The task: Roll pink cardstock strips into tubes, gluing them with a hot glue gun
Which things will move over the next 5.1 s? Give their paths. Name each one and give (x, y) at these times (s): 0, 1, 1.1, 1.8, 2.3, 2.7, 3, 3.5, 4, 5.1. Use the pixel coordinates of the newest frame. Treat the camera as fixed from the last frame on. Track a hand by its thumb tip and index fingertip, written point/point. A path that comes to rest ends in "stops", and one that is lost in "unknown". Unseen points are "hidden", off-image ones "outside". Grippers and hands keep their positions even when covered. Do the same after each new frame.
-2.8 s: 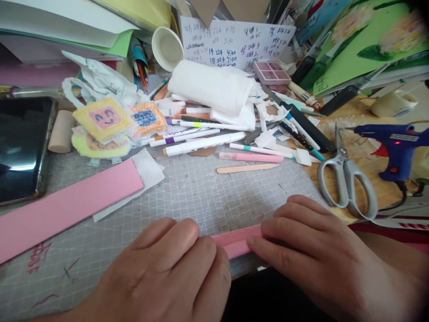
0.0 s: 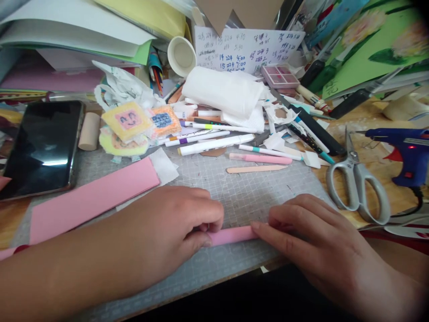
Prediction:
pink cardstock strip / tube: (236, 234) (228, 242) (235, 241) (255, 237) (258, 237) hidden hidden hidden hidden hidden
left hand: (205, 231)/(206, 242) (221, 251)/(217, 237) (218, 247)/(218, 241) (226, 237)/(227, 238) (220, 235)/(218, 231) outside unknown
right hand: (282, 239)/(256, 230) (281, 238)/(253, 226) (279, 236)/(251, 226) (315, 224)/(293, 210) (291, 228)/(276, 224) unknown

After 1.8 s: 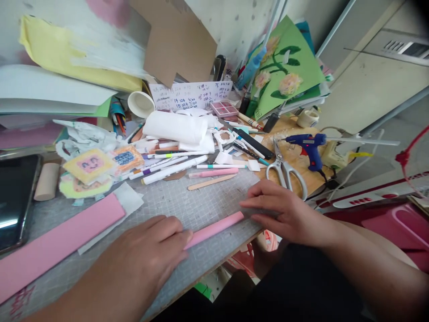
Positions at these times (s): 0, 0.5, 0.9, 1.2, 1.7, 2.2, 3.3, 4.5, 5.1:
left hand: (186, 246)/(190, 249) (182, 246)/(184, 245) outside/(204, 302) unknown
right hand: (252, 215)/(237, 208) (238, 223)/(227, 223) (269, 306)/(267, 305) unknown

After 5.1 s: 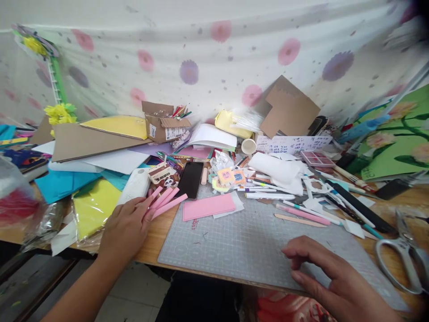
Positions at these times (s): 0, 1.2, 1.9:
pink cardstock strip / tube: (156, 204) (143, 218) (143, 218)
pink cardstock tube: (166, 207) (157, 217) (157, 217)
left hand: (152, 209)/(154, 195) (184, 250)/(194, 246) (210, 221)/(210, 210)
right hand: (293, 268)/(285, 256) (223, 214)/(222, 207) (241, 206)/(241, 209)

